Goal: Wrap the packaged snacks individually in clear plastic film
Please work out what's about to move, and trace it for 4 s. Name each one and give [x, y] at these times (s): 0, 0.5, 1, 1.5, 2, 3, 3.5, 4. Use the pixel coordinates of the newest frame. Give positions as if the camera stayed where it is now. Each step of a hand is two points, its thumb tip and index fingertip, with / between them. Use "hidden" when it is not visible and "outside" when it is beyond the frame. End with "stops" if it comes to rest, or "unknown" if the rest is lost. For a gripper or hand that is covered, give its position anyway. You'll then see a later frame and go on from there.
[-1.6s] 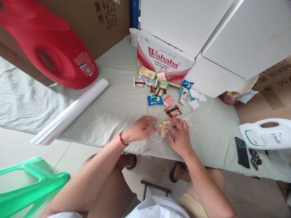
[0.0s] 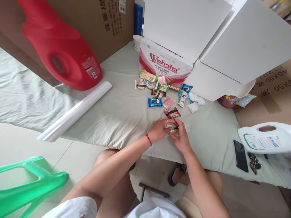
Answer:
left hand: [169, 129]/[176, 123] [175, 135]/[175, 125] [175, 136]/[175, 125] [175, 136]/[174, 125] [170, 135]/[170, 131] [167, 122]/[165, 125] [166, 122]/[165, 124] [168, 117]/[170, 122]
right hand: [170, 132]/[174, 119] [181, 144]/[176, 132] [185, 122]/[187, 123] [188, 118]/[188, 121] [172, 132]/[167, 129] [162, 153]/[165, 139] [178, 140]/[170, 128] [178, 129]/[176, 120]

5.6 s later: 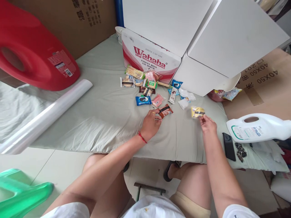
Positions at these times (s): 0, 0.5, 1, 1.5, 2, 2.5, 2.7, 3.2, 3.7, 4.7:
clear plastic film sheet: [184, 104] [184, 104] [173, 116] [179, 117] [176, 120] [172, 123] [171, 124] [174, 122] [179, 122] [178, 130]
left hand: [160, 120]/[161, 113] [160, 122]/[163, 122] [172, 122]/[166, 120] [173, 127]/[173, 123] [175, 126]/[174, 124] [162, 111]/[160, 116] [161, 111]/[157, 113] [176, 123]/[173, 126] [167, 112]/[162, 115] [161, 112]/[157, 114]

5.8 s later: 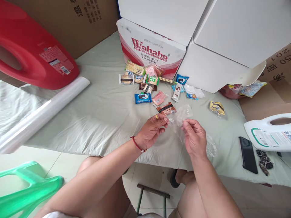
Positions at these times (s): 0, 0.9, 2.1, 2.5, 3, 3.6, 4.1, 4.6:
clear plastic film sheet: [184, 121] [175, 128] [196, 114] [204, 116] [196, 133] [190, 135] [183, 130] [181, 136]
left hand: [170, 119]/[165, 121] [148, 96]/[145, 101] [171, 118]/[174, 119] [179, 114]/[177, 130] [191, 128]/[184, 129] [179, 130]/[177, 131] [170, 118]/[167, 122] unknown
right hand: [185, 122]/[184, 122] [200, 112]/[199, 114] [201, 112]/[201, 113] [200, 121]/[197, 123] [178, 149]/[175, 148] [204, 119]/[203, 117] [201, 136]/[199, 138] [215, 157]/[211, 153]

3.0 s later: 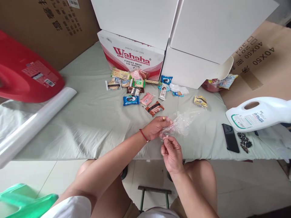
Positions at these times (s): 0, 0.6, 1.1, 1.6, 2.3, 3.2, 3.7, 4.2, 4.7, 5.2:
clear plastic film sheet: [180, 124] [176, 127] [169, 124] [169, 130] [169, 137] [170, 138] [160, 133] [151, 135] [162, 133] [162, 136]
left hand: [174, 120]/[170, 123] [166, 124]/[164, 126] [157, 115]/[155, 119] unknown
right hand: [165, 140]/[164, 140] [187, 112]/[187, 111] [185, 126]/[186, 129] [200, 143]/[198, 141] [187, 118]/[189, 117] [163, 115]/[160, 114] [143, 109]/[141, 105] [138, 104]/[135, 101] [140, 164]/[138, 146] [163, 110]/[159, 108]

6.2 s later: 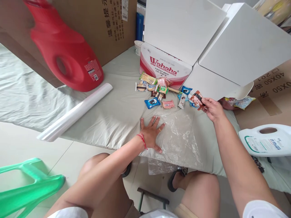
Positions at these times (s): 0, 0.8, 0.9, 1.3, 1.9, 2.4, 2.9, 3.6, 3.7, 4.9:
clear plastic film sheet: [174, 138] [172, 143] [171, 143] [171, 145] [173, 141] [173, 142] [174, 146] [176, 146] [176, 146] [175, 131]
red-brown snack packet: [197, 100] [171, 133] [171, 133] [171, 133] [171, 133] [171, 133] hidden hidden hidden hidden
blue cookie packet: [152, 103] [152, 103] [151, 103] [175, 124] [175, 130] [175, 130] [175, 130] [176, 130] stops
left hand: [161, 152]/[164, 124] [161, 151]/[164, 123] [161, 151]/[164, 123] [159, 151]/[164, 122] [165, 120]/[156, 107] [159, 121]/[163, 120] [172, 136]/[163, 140] [175, 138]/[172, 142] [175, 139]/[173, 143] [164, 124]/[164, 128]
right hand: [198, 100]/[199, 102] [158, 107]/[153, 98] [154, 106]/[150, 98] [174, 129]/[170, 120] [178, 119]/[178, 112] [188, 123]/[187, 124] [188, 132]/[183, 133] [182, 165]/[176, 160] [182, 165]/[176, 162] [179, 124]/[178, 125]

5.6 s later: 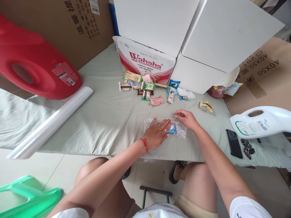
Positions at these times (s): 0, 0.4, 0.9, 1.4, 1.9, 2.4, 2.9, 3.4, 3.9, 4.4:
clear plastic film sheet: [167, 128] [169, 128] [173, 127] [174, 128] [164, 126] [161, 136] [164, 145] [164, 146] [167, 130] [166, 127]
left hand: [169, 134]/[174, 123] [167, 133]/[172, 123] [170, 135]/[173, 124] [171, 136]/[176, 128] [165, 137]/[172, 132] [159, 129]/[156, 124] [168, 135]/[173, 132] [168, 134]/[173, 130] [165, 131]/[169, 136] [161, 126]/[160, 133]
right hand: [175, 116]/[175, 115] [189, 127]/[187, 125] [196, 127]/[192, 135] [183, 123]/[186, 125] [168, 127]/[164, 123] [161, 140]/[159, 131] [181, 150]/[174, 144] [174, 149]/[168, 148] [170, 122]/[169, 125] [171, 122]/[171, 124]

